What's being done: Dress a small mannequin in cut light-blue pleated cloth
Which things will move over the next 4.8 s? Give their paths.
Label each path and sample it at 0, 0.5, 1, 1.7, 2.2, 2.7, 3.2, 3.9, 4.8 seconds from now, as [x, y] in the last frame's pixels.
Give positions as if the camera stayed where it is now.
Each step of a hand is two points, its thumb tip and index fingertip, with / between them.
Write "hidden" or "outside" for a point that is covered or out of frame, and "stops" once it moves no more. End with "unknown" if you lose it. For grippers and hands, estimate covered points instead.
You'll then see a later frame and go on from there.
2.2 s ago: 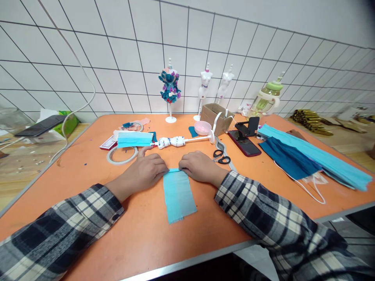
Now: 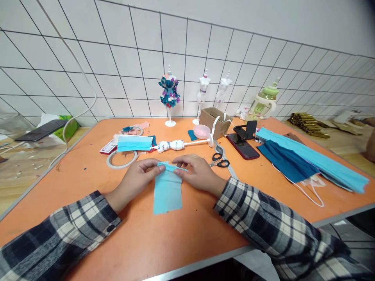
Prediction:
small light-blue cloth piece: [168, 188] [163, 193] [165, 193] [165, 196] [165, 198] stops
black-handled scissors: [216, 162] [211, 164] [209, 161] [188, 186] [185, 189] [183, 189] stops
left hand: [167, 167]/[165, 171] [162, 174]/[160, 179] [161, 174]/[159, 179] [164, 178]/[168, 178] [165, 180]/[168, 183] [166, 182]/[169, 183] [167, 181]/[170, 183] [166, 182]/[166, 183] [166, 184]/[164, 184]
right hand: [179, 167]/[176, 162] [221, 161]/[211, 160] [217, 163]/[212, 161] [189, 210]/[187, 188] [187, 209]/[187, 191] [184, 206]/[183, 192] [185, 203]/[182, 191] [185, 201]/[181, 190] [182, 204]/[180, 190]

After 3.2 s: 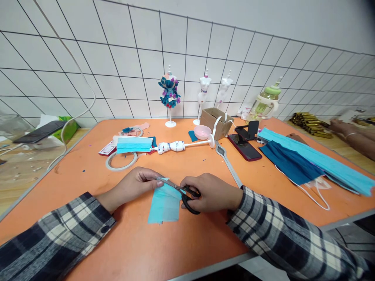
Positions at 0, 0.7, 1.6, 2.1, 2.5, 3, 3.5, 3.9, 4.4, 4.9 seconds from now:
left hand: [167, 184]/[170, 186] [166, 185]/[166, 186] [166, 186]/[164, 187] [165, 187]/[165, 186] [166, 187]/[164, 188] [166, 187]/[166, 186] [165, 186]/[161, 189] stops
right hand: [186, 206]/[183, 193] [186, 204]/[182, 193] [183, 208]/[181, 193] [185, 204]/[180, 193] [183, 208]/[180, 193] [182, 208]/[177, 192] stops

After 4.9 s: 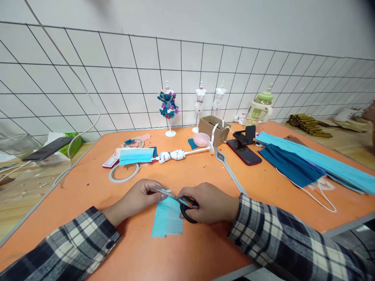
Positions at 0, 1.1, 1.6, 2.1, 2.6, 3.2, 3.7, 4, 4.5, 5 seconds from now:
small light-blue cloth piece: [168, 215] [167, 216] [167, 215] [167, 217] [165, 219] stops

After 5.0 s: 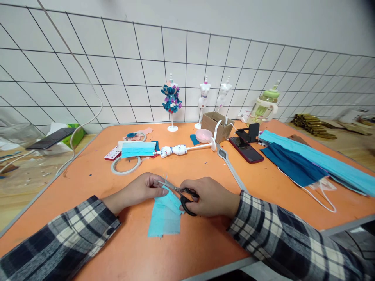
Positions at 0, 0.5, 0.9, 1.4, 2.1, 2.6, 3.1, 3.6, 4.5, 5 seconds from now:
black-handled scissors: [179, 192] [185, 190] [183, 193] [183, 194] [182, 195] [181, 195] [181, 195] [181, 196] [182, 195] [200, 168]
left hand: [169, 195]/[171, 195] [169, 190]/[165, 194] [170, 190]/[164, 193] [170, 191]/[167, 194] [170, 192]/[167, 195] [169, 193]/[167, 194] [169, 193]/[169, 195] [169, 193]/[169, 195] [169, 193]/[168, 196] [168, 186]/[159, 192]
right hand: [187, 205]/[181, 194] [185, 207]/[185, 196] [187, 209]/[184, 200] [187, 209]/[184, 202] [184, 212]/[184, 204] [184, 212]/[183, 204] [184, 212]/[184, 204] [184, 213]/[185, 203] [184, 211]/[183, 203] [208, 177]/[204, 171]

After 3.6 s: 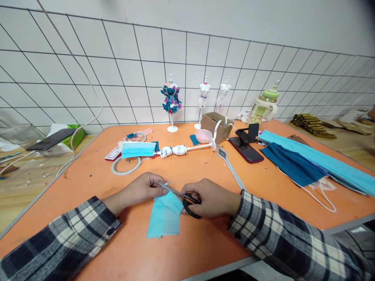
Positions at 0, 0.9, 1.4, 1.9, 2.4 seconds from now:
small light-blue cloth piece: [165, 212] [165, 212] [166, 210] [165, 211] [167, 199]
black-handled scissors: [181, 196] [182, 196] [200, 169] [209, 173] [207, 173]
left hand: [170, 193]/[169, 195] [170, 194]/[168, 196] [169, 187]/[159, 193] [170, 187]/[157, 192] [169, 177]/[162, 183]
right hand: [184, 213]/[185, 204] [185, 211]/[184, 203] [208, 177]/[204, 171] [218, 182]/[209, 170] [213, 202]/[209, 206]

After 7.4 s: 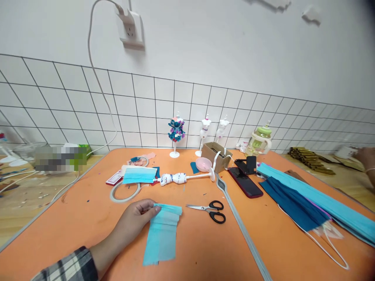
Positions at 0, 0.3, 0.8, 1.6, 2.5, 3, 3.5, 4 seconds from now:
small light-blue cloth piece: [162, 233] [169, 204] [169, 214] [163, 211] [171, 210] [173, 207] stops
left hand: [163, 205]/[159, 212] [160, 194]/[163, 193] [165, 204]/[168, 205] [145, 180]/[145, 171] [160, 229]/[162, 232] [165, 218]/[161, 224] [163, 213]/[162, 214] [166, 224]/[168, 229]

